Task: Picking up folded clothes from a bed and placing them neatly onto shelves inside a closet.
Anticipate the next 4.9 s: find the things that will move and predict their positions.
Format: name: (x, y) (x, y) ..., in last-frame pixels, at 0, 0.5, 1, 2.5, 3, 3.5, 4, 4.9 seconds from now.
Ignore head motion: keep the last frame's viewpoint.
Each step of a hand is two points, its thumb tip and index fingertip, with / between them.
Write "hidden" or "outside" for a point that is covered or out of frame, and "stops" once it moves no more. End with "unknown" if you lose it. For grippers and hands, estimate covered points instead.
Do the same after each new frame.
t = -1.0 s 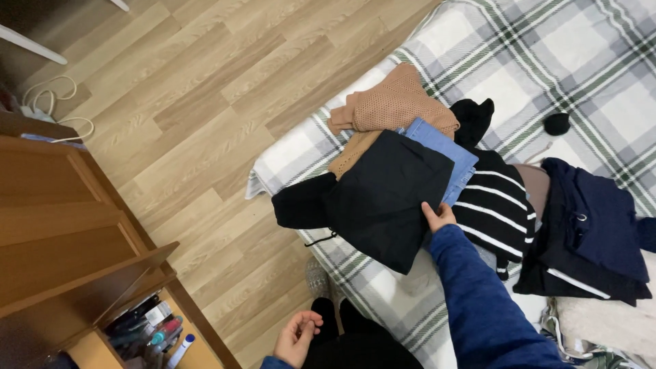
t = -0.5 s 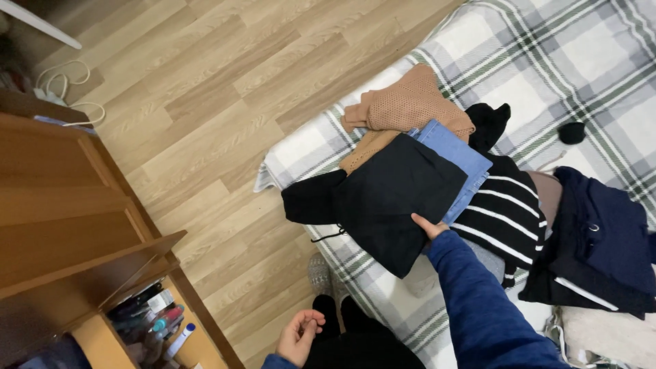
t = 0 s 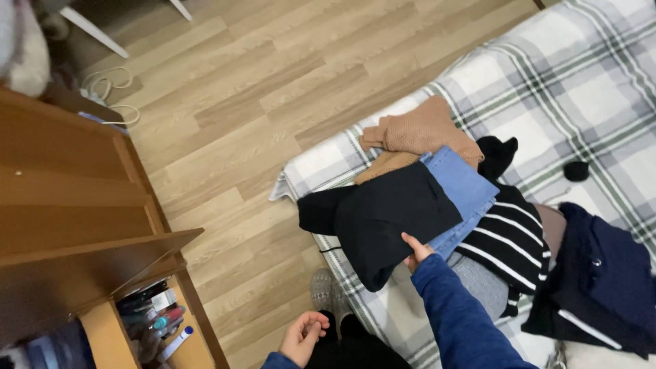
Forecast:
folded black trousers: (392, 220) (307, 247) (153, 358) outside hidden outside outside outside
left hand: (317, 322)/(325, 321) (330, 343)/(331, 303) outside/(183, 353) outside outside outside outside outside
right hand: (402, 235)/(404, 232) (322, 271)/(306, 282) (215, 365)/(194, 363) outside unknown

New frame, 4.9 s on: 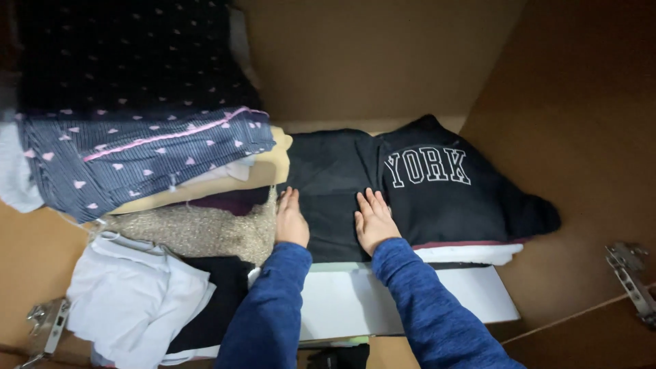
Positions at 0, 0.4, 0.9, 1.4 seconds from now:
left hand: (296, 205)/(296, 191) (291, 269)/(276, 252) (272, 261)/(273, 267) (373, 316)/(379, 332)
right hand: (357, 213)/(359, 195) (367, 239)/(366, 224) (374, 248)/(366, 236) (418, 331)/(411, 313)

